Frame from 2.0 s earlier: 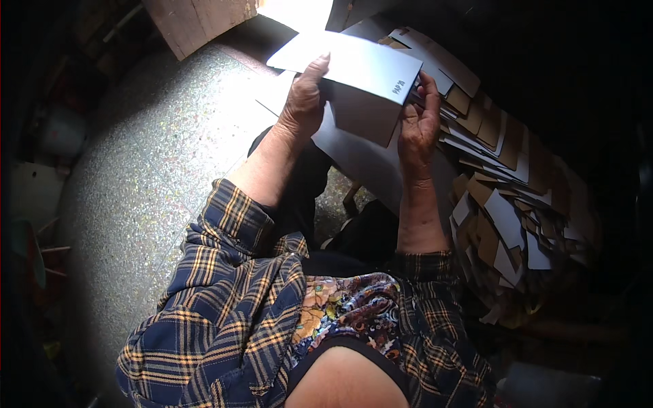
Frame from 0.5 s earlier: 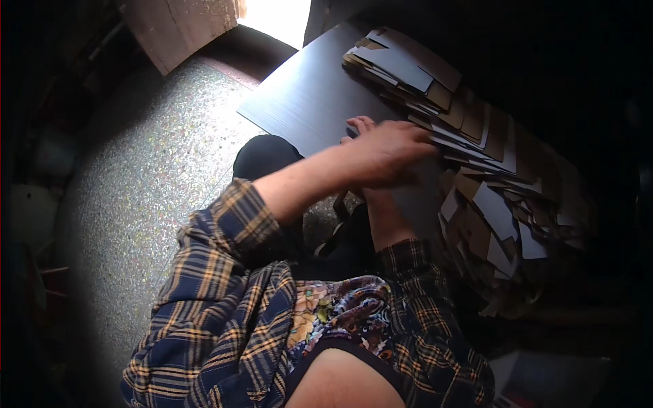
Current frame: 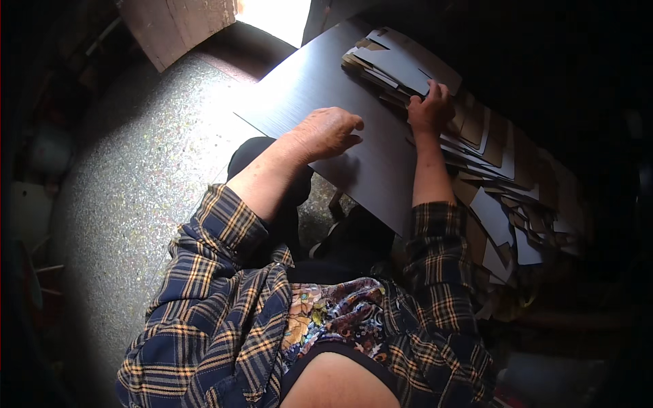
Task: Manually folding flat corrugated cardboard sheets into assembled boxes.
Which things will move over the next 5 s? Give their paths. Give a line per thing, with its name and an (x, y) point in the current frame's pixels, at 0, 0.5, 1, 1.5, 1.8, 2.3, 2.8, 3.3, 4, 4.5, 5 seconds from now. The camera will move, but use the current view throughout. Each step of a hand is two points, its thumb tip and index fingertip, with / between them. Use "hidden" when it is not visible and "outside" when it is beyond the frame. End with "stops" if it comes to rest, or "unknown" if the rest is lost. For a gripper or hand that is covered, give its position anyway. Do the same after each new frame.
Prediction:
white and brown folding cardboard box: (403, 62) (403, 51) (401, 60) (370, 118) (364, 128) (350, 156) (335, 176) (309, 159) (322, 194) (358, 206) (359, 197)
left hand: (356, 137)/(356, 126) (363, 139)/(362, 128) (348, 83)/(322, 49) (348, 85)/(346, 87) (355, 92)/(351, 99) (372, 112)/(375, 114) (356, 110)/(349, 125) (322, 85)/(321, 98) (363, 104)/(363, 80) (380, 138)/(380, 98) (377, 139)/(366, 116)
right hand: (419, 96)/(429, 82) (424, 78)/(423, 67) (476, 98)/(472, 88) (456, 116)/(457, 108) (407, 91)/(424, 65) (380, 63)/(397, 57) (408, 62)/(401, 75) (408, 107)/(398, 120) (429, 129)/(416, 147) (426, 127)/(416, 148) (441, 126)/(428, 148)

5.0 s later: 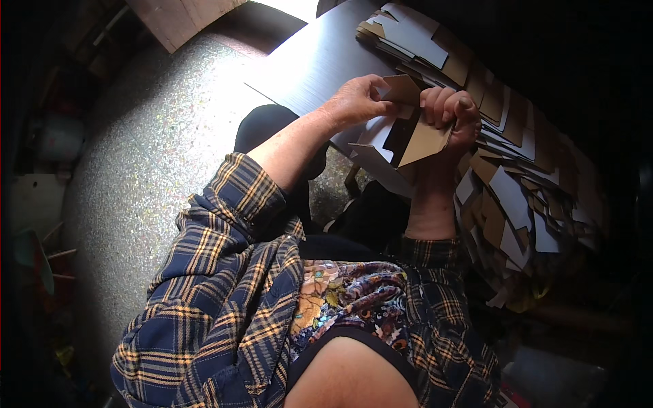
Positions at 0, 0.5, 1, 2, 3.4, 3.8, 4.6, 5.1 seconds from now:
white and brown folding cardboard box: (396, 133) (411, 124) (366, 55) (395, 75) (391, 83) (388, 85) stops
left hand: (397, 110)/(385, 88) (382, 85)/(395, 81) (327, 36)/(327, 39) (367, 53)/(377, 30) (377, 59)/(380, 48) (368, 55)/(374, 42) (361, 63)/(372, 36) (366, 60)/(372, 40)
right hand: (464, 97)/(450, 119) (501, 119)/(470, 107) (409, 97)/(422, 55) (417, 79)/(421, 63) (404, 75)/(411, 61) (409, 73)/(416, 60) (398, 69)/(403, 61) (397, 66)/(399, 63)

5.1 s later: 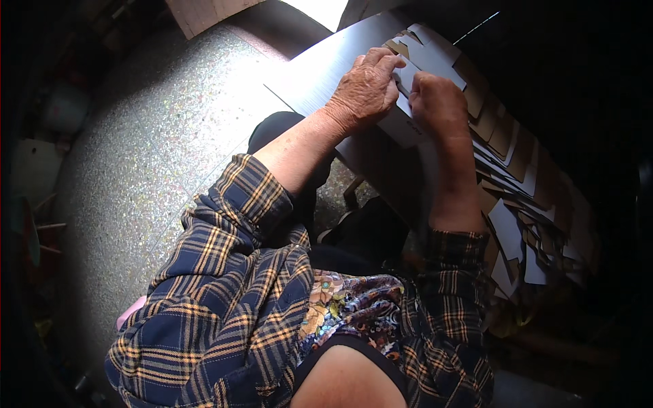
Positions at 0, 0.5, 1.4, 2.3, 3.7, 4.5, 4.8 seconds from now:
white and brown folding cardboard box: (404, 109) (401, 107) (405, 97) (414, 105) (392, 90) (398, 102) (400, 91)
left hand: (389, 81)/(398, 62) (389, 78)/(396, 75) (382, 40)/(408, 55) (411, 104)/(403, 50) (396, 44)/(395, 61) (415, 53)/(413, 71) (421, 55)/(421, 54)
right hand: (417, 90)/(419, 87) (417, 86)/(416, 77) (431, 108)/(445, 89) (423, 98)/(435, 81) (423, 110)/(452, 79) (425, 109)/(434, 89) (431, 84)/(437, 73)

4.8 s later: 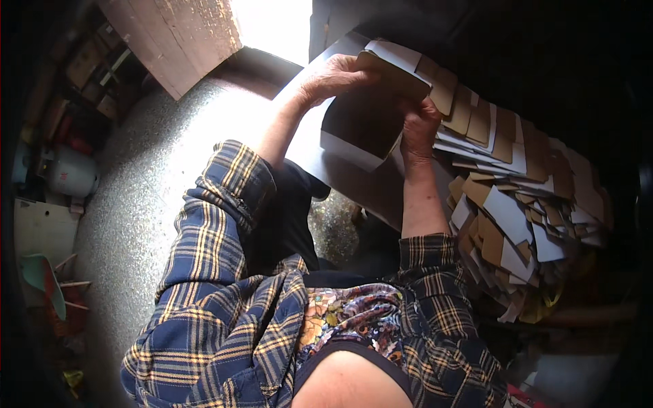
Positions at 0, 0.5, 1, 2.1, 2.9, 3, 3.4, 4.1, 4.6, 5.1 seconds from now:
white and brown folding cardboard box: (370, 114) (374, 113) (376, 113) (375, 106) (378, 107) (384, 110) (385, 107) (393, 77) (393, 75) (392, 83)
left hand: (377, 76)/(380, 75) (364, 86)/(361, 83) (363, 89)/(346, 89) (355, 79)/(347, 79) (324, 118)/(348, 88) (337, 132)/(362, 85) (368, 126)/(368, 64) (341, 43)/(336, 51) (344, 52)/(355, 61) (355, 68)/(333, 44)
right hand: (397, 99)/(400, 87) (404, 95)/(400, 88) (405, 91)/(403, 87) (410, 112)/(409, 82) (405, 112)/(417, 89) (418, 110)/(420, 91) (433, 97)/(425, 86) (412, 96)/(418, 80) (414, 112)/(419, 86) (430, 104)/(434, 91)

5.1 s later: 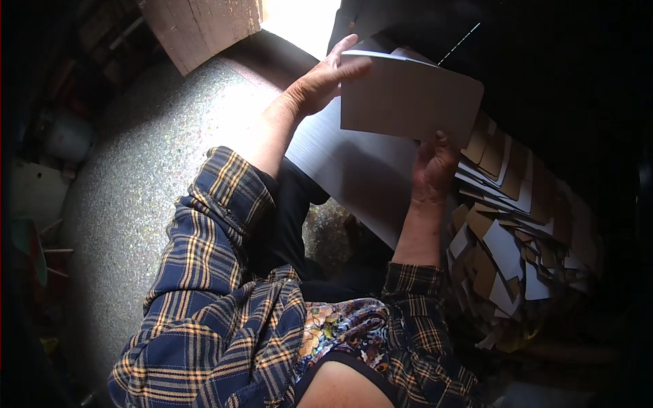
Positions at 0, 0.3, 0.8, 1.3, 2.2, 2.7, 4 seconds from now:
white and brown folding cardboard box: (406, 100) (399, 103) (396, 102) (393, 115) (395, 122) (358, 101) hidden
left hand: (373, 76)/(352, 43) (337, 38)/(364, 60) (356, 81)/(366, 59) (388, 88)/(380, 44) (395, 114)/(375, 86) (351, 89)/(334, 46) (396, 133)/(399, 99)
right hand: (439, 129)/(447, 117) (437, 145)/(452, 128) (445, 147)/(457, 130) (441, 136)/(436, 121) (385, 148)/(381, 147) (385, 144)/(387, 136) (434, 136)/(449, 127)

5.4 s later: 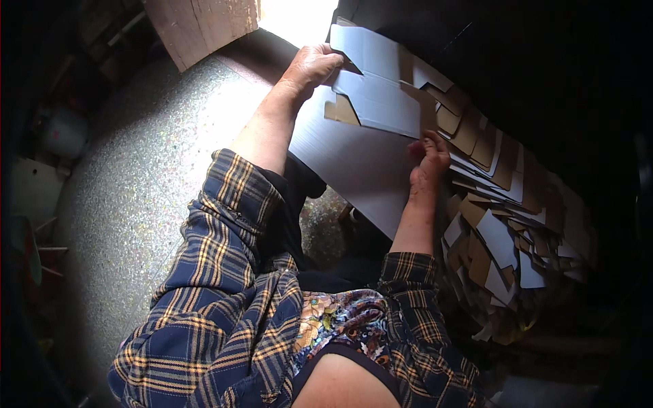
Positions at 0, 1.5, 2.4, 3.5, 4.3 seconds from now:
white and brown folding cardboard box: (383, 84) (385, 109) stops
left hand: (346, 59)/(350, 60) (373, 61)/(370, 56) (387, 81)/(382, 46) (394, 83)/(387, 59) (389, 77)/(383, 62)
right hand: (425, 138)/(425, 130) (443, 124)/(435, 117) (417, 129)/(414, 120) (434, 126)/(425, 109) (429, 125)/(419, 107)

